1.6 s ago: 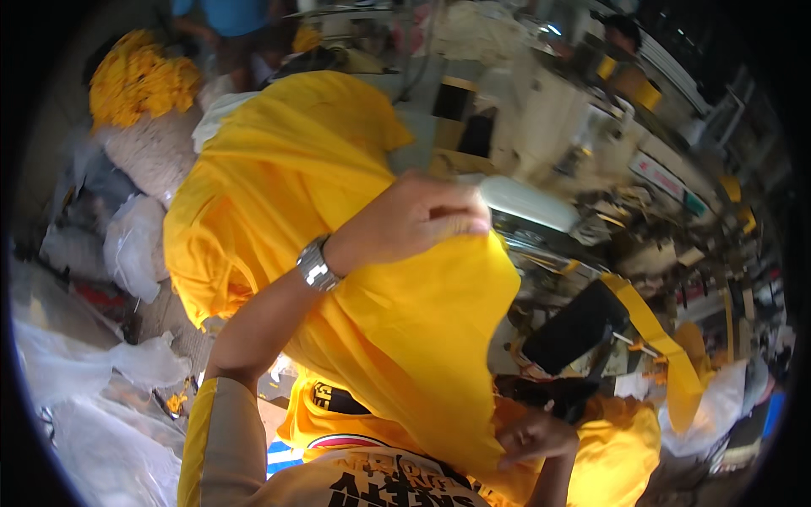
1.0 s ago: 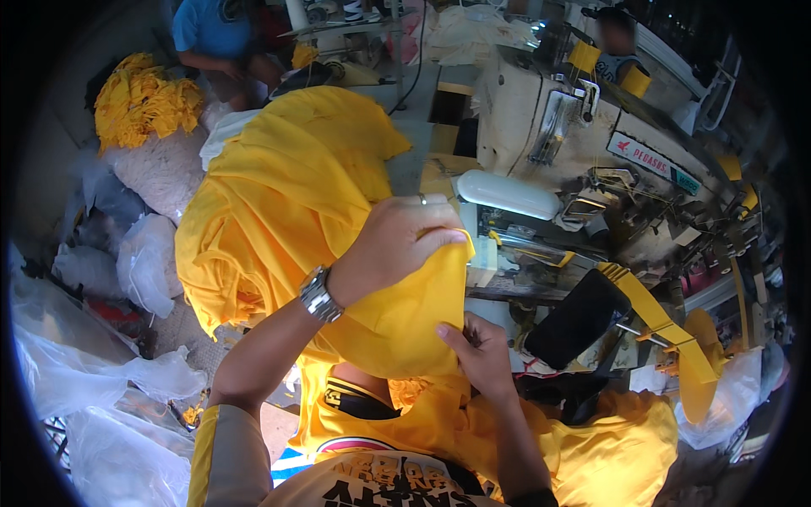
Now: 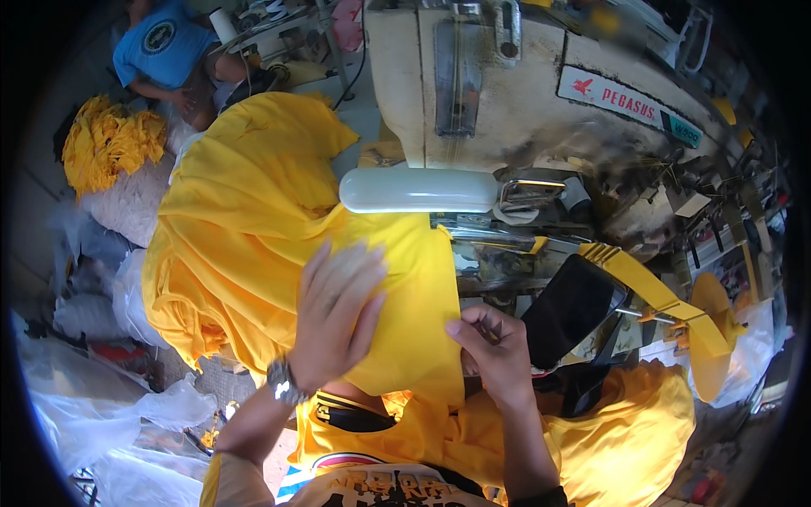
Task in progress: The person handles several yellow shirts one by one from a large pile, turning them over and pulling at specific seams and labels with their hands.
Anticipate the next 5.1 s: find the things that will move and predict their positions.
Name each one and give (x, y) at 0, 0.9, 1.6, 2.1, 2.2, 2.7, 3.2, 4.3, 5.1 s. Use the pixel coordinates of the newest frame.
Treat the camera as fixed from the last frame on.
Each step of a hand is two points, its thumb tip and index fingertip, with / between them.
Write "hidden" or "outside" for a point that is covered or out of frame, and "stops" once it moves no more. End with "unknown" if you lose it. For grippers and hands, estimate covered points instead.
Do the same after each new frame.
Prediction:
yellow shirt with logo: (387, 311) (351, 298) (364, 285) (391, 266) (385, 268) (390, 315) (391, 310) (347, 309) (308, 276)
metal thread snips: (488, 332) (480, 308) (469, 317) (477, 309) (466, 308) (469, 283) (479, 309) (477, 313) (481, 331)
left hand: (366, 303)/(379, 274) (275, 279)/(267, 264) (246, 267)/(243, 248) (326, 257)/(306, 235) (386, 337)/(357, 320) (374, 268)/(385, 242) (368, 267)/(364, 246) (251, 358)/(242, 346) (112, 201)/(115, 187)
right hand: (450, 320)/(451, 332) (439, 305)/(441, 313) (434, 314)/(438, 316) (432, 309)/(439, 319) (432, 307)/(439, 318) (434, 280)/(448, 265) (439, 306)/(444, 312) (440, 312)/(449, 303) (439, 324)/(436, 326)

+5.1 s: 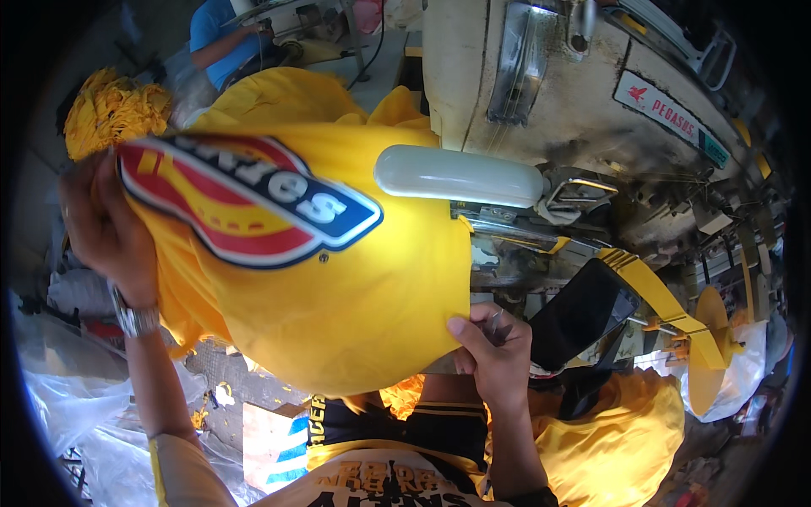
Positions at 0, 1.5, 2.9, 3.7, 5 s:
yellow shirt with logo: (323, 260) (303, 195) (225, 293) (60, 418) hidden
metal thread snips: (495, 328) hidden (403, 312) hidden hidden
left hand: (111, 167)/(115, 152) (431, 209)/(439, 187) (342, 311)/(309, 277) unknown
right hand: (454, 318)/(450, 320) (408, 342)/(410, 311) (380, 322)/(386, 296) (326, 309)/(323, 283) unknown

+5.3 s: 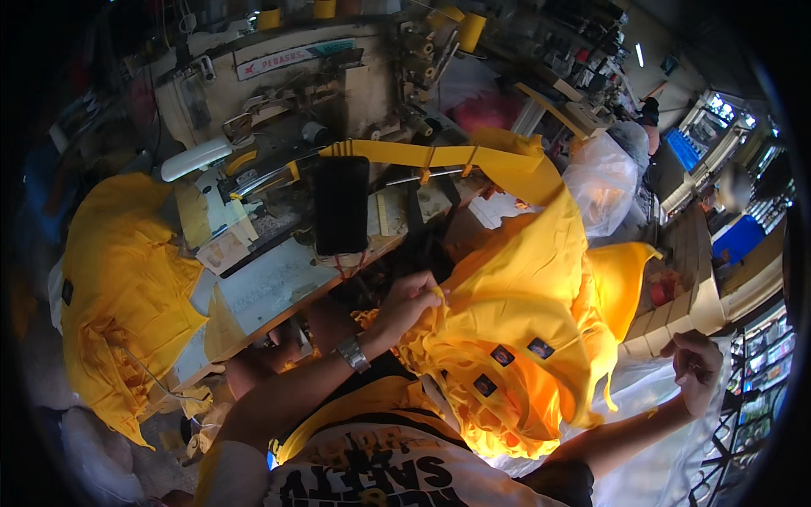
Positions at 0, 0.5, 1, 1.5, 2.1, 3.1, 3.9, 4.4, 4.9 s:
yellow shirt with logo: (532, 298) (369, 299) stops
yellow shirt with logo: (120, 292) (120, 292) (124, 305) (134, 313) (153, 330) (131, 323) (116, 323) (137, 308) (127, 321)
metal thread snips: hidden (243, 297) (234, 312) (236, 305) hidden (232, 354) (178, 322) (211, 313) (256, 300)
left hand: (438, 294)/(440, 295) (111, 331)/(102, 320) (65, 345)/(65, 346) (198, 376)/(193, 369) (241, 404)/(229, 398) (209, 380)/(197, 370) (164, 416)/(158, 422) (225, 369)/(222, 370) (220, 327)/(208, 301)
right hand: (670, 375)/(675, 331) (245, 308)/(235, 297) (228, 310)/(225, 303) (230, 306)/(220, 298) (235, 383)/(217, 375) (233, 370)/(220, 350) (166, 340)/(163, 324) (198, 306)/(209, 297) (254, 312)/(242, 291)

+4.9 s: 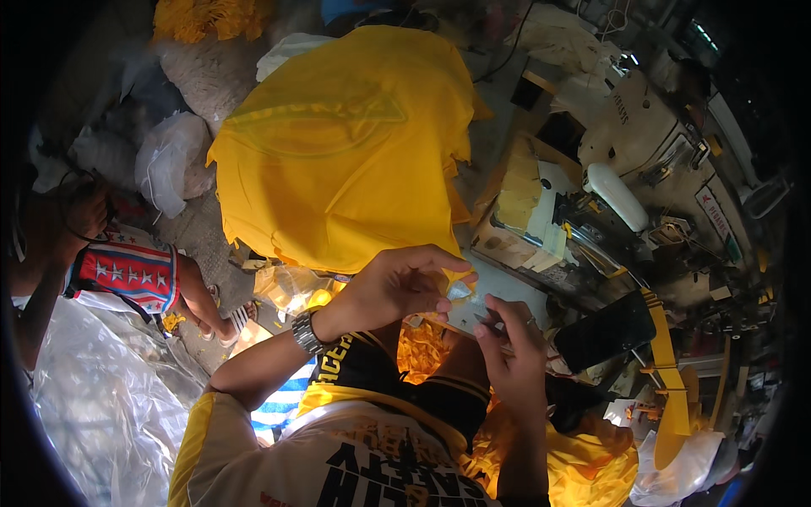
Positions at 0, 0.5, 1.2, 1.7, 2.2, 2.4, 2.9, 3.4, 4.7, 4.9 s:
yellow shirt with logo: (342, 158) (343, 170) (361, 171) (364, 163) (370, 120) (375, 195) (341, 166) (361, 171) (378, 176) (372, 165)
metal thread snips: (492, 323) (509, 330) hidden hidden hidden hidden hidden (524, 314) (517, 305) (503, 301)
left hand: (446, 307)/(462, 276) (357, 315)/(370, 282) (477, 302)/(473, 298) (454, 311)/(469, 302) (540, 207)/(532, 191) (530, 146)/(516, 135) (513, 264)/(511, 239) (505, 294)/(512, 275) (464, 270)/(471, 259) (474, 278)/(489, 264)
right hand: (479, 327)/(490, 302) (490, 331)/(503, 317) (468, 313)/(467, 310) (496, 308)/(504, 303) (373, 240)/(382, 240) (447, 319)/(453, 309) (515, 293)/(516, 295) (495, 294)/(497, 297) (485, 285)/(487, 289) (489, 275)/(491, 281)

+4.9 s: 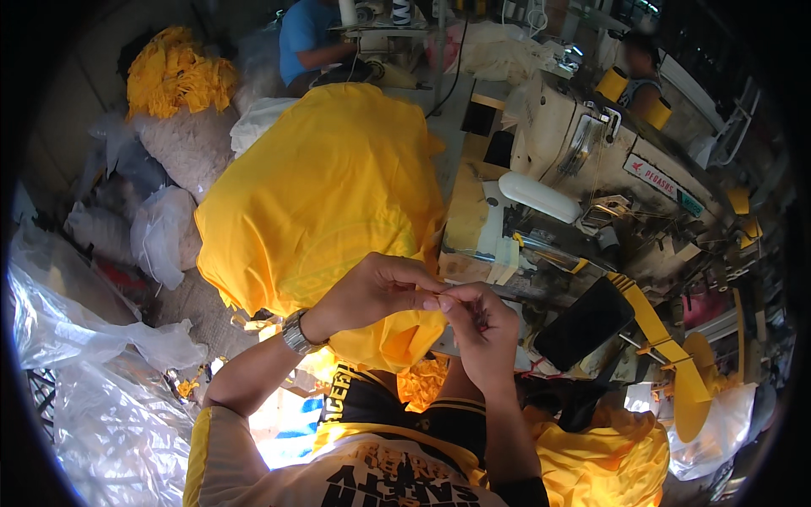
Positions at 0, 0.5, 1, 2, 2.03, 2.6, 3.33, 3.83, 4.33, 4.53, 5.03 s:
yellow shirt with logo: (329, 222) (331, 238) (344, 259) (378, 246) (380, 246) (413, 241) (422, 265) (423, 246) (415, 248) (414, 244) (442, 278)
metal thread snips: (470, 318) (438, 314) (419, 314) hidden hidden (521, 365) (531, 298) (525, 301) (528, 300) (527, 309) (513, 328)
left hand: (434, 302)/(447, 287) (435, 214)/(446, 208) (410, 202)/(425, 191) (469, 277)/(506, 248) (470, 277)/(509, 246) (483, 233)/(496, 221) (381, 305)/(385, 275) (477, 271)/(497, 252) (491, 272)/(502, 252) (490, 266)/(498, 252) (479, 238)/(493, 228)
right hand: (449, 297)/(452, 302) (410, 299)/(429, 293) (392, 300)/(405, 293) (471, 375)/(467, 372) (471, 379)/(469, 374) (488, 359)/(485, 357) (501, 287)/(494, 287) (495, 290)/(494, 280) (498, 289)/(492, 291) (498, 296)/(494, 302) (482, 311)/(487, 319)

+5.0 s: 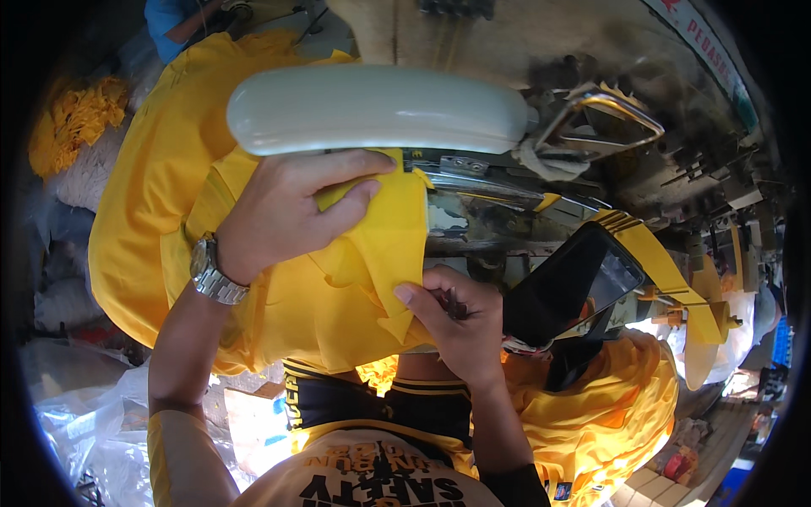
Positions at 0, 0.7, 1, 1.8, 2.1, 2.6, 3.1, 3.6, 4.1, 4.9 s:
yellow shirt with logo: (323, 266) (305, 221) (298, 262) (310, 248) (288, 226) (312, 231) (304, 239) (287, 215) (323, 256) (332, 260)
metal thread snips: (454, 304) (454, 257) (418, 318) (457, 268) (445, 290) (449, 277) (440, 269) (464, 229) (421, 299) (461, 305)
left hand: (363, 188)/(381, 165) (315, 236)/(301, 210) (374, 427)/(365, 424) (388, 219)/(395, 189) (380, 249)/(407, 227) (329, 359)/(324, 350) (276, 171)/(276, 145) (181, 213)/(190, 197) (273, 334)/(272, 253) (249, 293)/(240, 257)
right hand: (402, 290)/(414, 298) (410, 246)/(414, 255) (371, 311)/(383, 315) (408, 266)/(413, 217) (408, 270)/(419, 259) (409, 262)/(418, 283) (415, 265)/(413, 274) (442, 235)/(452, 245) (383, 304)/(387, 305) (418, 291)/(420, 307)

